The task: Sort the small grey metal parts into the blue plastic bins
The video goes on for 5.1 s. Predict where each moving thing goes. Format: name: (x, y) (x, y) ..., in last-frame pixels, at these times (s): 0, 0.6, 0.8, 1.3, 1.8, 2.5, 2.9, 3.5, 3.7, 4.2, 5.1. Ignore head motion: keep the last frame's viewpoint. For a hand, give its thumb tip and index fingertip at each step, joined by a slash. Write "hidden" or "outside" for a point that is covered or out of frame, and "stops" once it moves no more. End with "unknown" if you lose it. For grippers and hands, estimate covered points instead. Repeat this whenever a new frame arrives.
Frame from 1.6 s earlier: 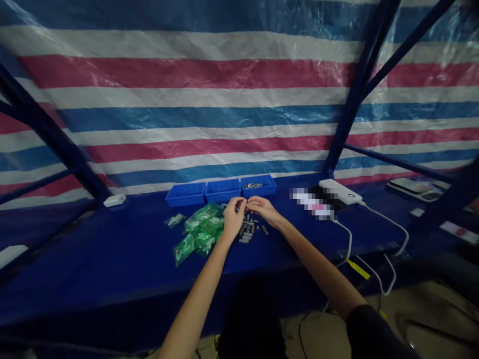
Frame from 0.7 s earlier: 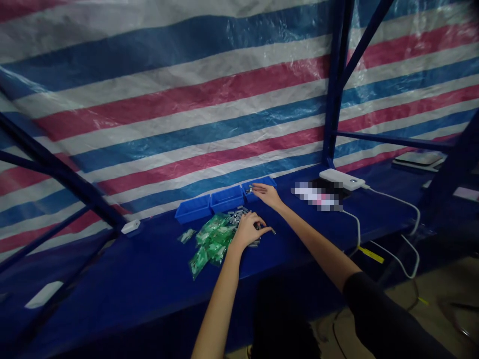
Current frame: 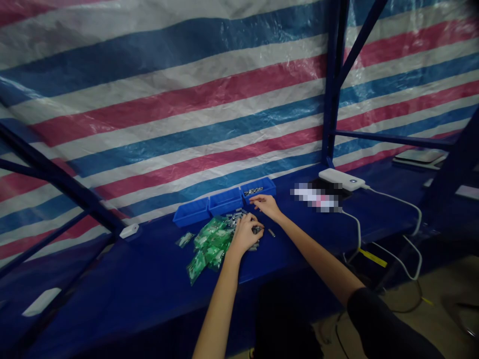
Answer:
small grey metal part: (256, 229) (244, 214) (244, 210) (245, 208) (243, 208) (253, 193) hidden hidden hidden hidden hidden
left hand: (263, 230)/(265, 229) (248, 212)/(249, 212) (242, 210)/(243, 210) (244, 210)/(244, 207) (241, 209)/(242, 206) (270, 226)/(265, 218) (277, 234)/(276, 233) (246, 209)/(246, 208) (244, 209)/(245, 208) (243, 210)/(244, 206) (260, 221)/(258, 223)
right hand: (254, 202)/(249, 200) (252, 204)/(249, 202) (246, 209)/(244, 214) (247, 208)/(246, 210) (246, 211)/(244, 211) (255, 195)/(255, 195) (260, 193)/(261, 193) (246, 206)/(243, 211) (246, 208)/(243, 210) (247, 210)/(245, 209) (254, 198)/(256, 187)

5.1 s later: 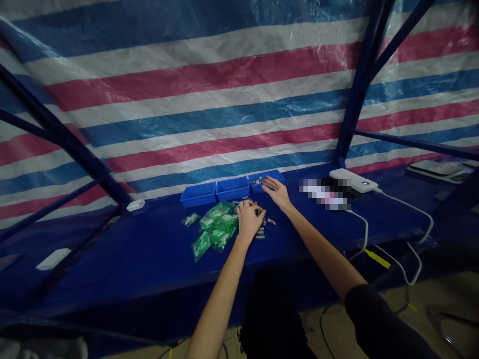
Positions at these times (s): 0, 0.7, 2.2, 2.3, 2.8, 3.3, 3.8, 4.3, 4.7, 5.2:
small grey metal part: (258, 211) (252, 194) (251, 198) (250, 198) (253, 194) hidden hidden hidden hidden hidden
small grey metal part: hidden hidden hidden hidden hidden hidden (254, 194) (258, 191) (242, 183) (234, 188)
left hand: (265, 211)/(264, 212) (250, 197)/(252, 195) (250, 200)/(249, 193) (250, 199)/(248, 194) (257, 201)/(246, 188) (278, 224)/(276, 222) (252, 198)/(254, 196) (274, 228)/(269, 226) (273, 235)/(270, 229) (260, 239)/(260, 232)
right hand: (262, 187)/(264, 177) (255, 199)/(251, 194) (253, 200)/(250, 203) (253, 201)/(250, 204) (254, 196)/(253, 194) (268, 181)/(268, 174) (255, 193)/(251, 202) (258, 189)/(258, 193) (243, 181)/(242, 180) (249, 187)/(247, 185)

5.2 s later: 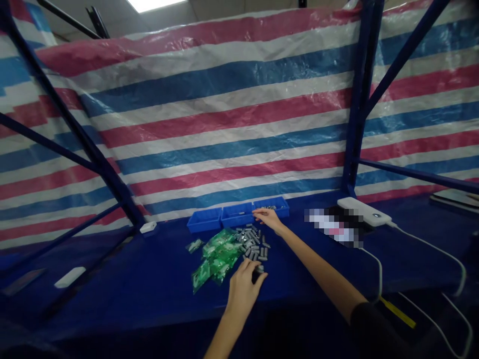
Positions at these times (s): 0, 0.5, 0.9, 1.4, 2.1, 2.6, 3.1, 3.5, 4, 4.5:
small grey metal part: (260, 268) (251, 220) (251, 211) (251, 214) (244, 210) hidden hidden hidden hidden hidden
left hand: (263, 273)/(263, 265) (252, 225)/(252, 215) (251, 217)/(252, 203) (249, 212)/(246, 205) (274, 238)/(274, 235) (270, 236)/(269, 219) (268, 229)/(268, 216) (259, 221)/(265, 212) (257, 218)/(261, 213) (254, 219)/(255, 213)

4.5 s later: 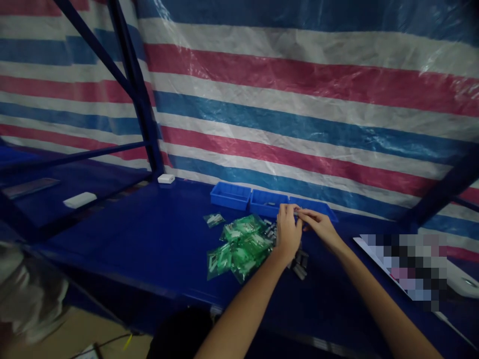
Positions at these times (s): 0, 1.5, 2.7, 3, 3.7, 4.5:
small grey metal part: (296, 211) (304, 204) (307, 203) hidden hidden hidden
small grey metal part: hidden hidden hidden hidden (287, 207) (304, 209)
left hand: (298, 217)/(302, 210) (302, 209)/(299, 206) (309, 244)/(304, 238) (306, 240)/(305, 240) (285, 204)/(283, 202) (308, 235)/(299, 225)
right hand: (298, 215)/(294, 213) (311, 205)/(301, 203) (310, 202)/(303, 206) (302, 205)/(295, 195) (290, 213)/(284, 208) (309, 207)/(304, 209)

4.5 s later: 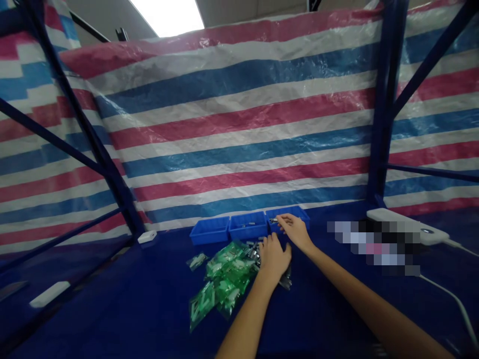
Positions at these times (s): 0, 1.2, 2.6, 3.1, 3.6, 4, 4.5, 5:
left hand: (286, 243)/(279, 236) (276, 237)/(276, 227) (268, 226)/(266, 222) (271, 230)/(262, 224) (271, 235)/(263, 224) (288, 250)/(277, 240) (279, 249)/(267, 237) (272, 247)/(273, 245)
right hand: (277, 217)/(277, 220) (273, 225)/(267, 226) (271, 224)/(269, 223) (274, 223)/(274, 222) (273, 222)/(272, 219) (267, 219)/(266, 211) (273, 225)/(269, 224) (274, 238)/(270, 240)

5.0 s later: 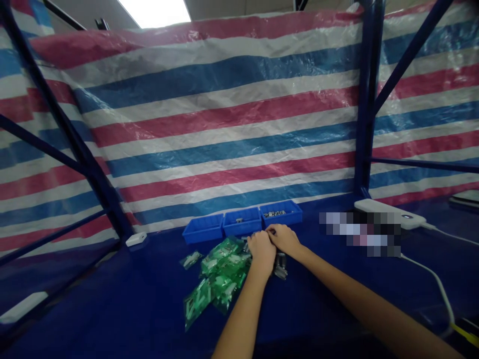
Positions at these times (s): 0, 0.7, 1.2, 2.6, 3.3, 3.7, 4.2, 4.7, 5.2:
small grey metal part: hidden hidden (268, 234) (266, 219) (255, 216) hidden hidden hidden hidden
small grey metal part: hidden hidden hidden hidden hidden hidden hidden (267, 222) (277, 217)
left hand: (266, 241)/(268, 239) (262, 237)/(258, 234) (265, 235)/(260, 237) (265, 234)/(268, 234) (267, 239)/(267, 235) (267, 238)/(266, 236) (266, 228)/(265, 231) (266, 221)/(266, 229) (258, 224)/(256, 224)
right hand: (268, 232)/(265, 235) (273, 240)/(263, 235) (272, 240)/(263, 236) (267, 221)/(267, 219) (254, 218)/(253, 215) (272, 230)/(265, 230) (275, 235)/(270, 234) (268, 229)/(266, 223) (277, 219)/(273, 219)

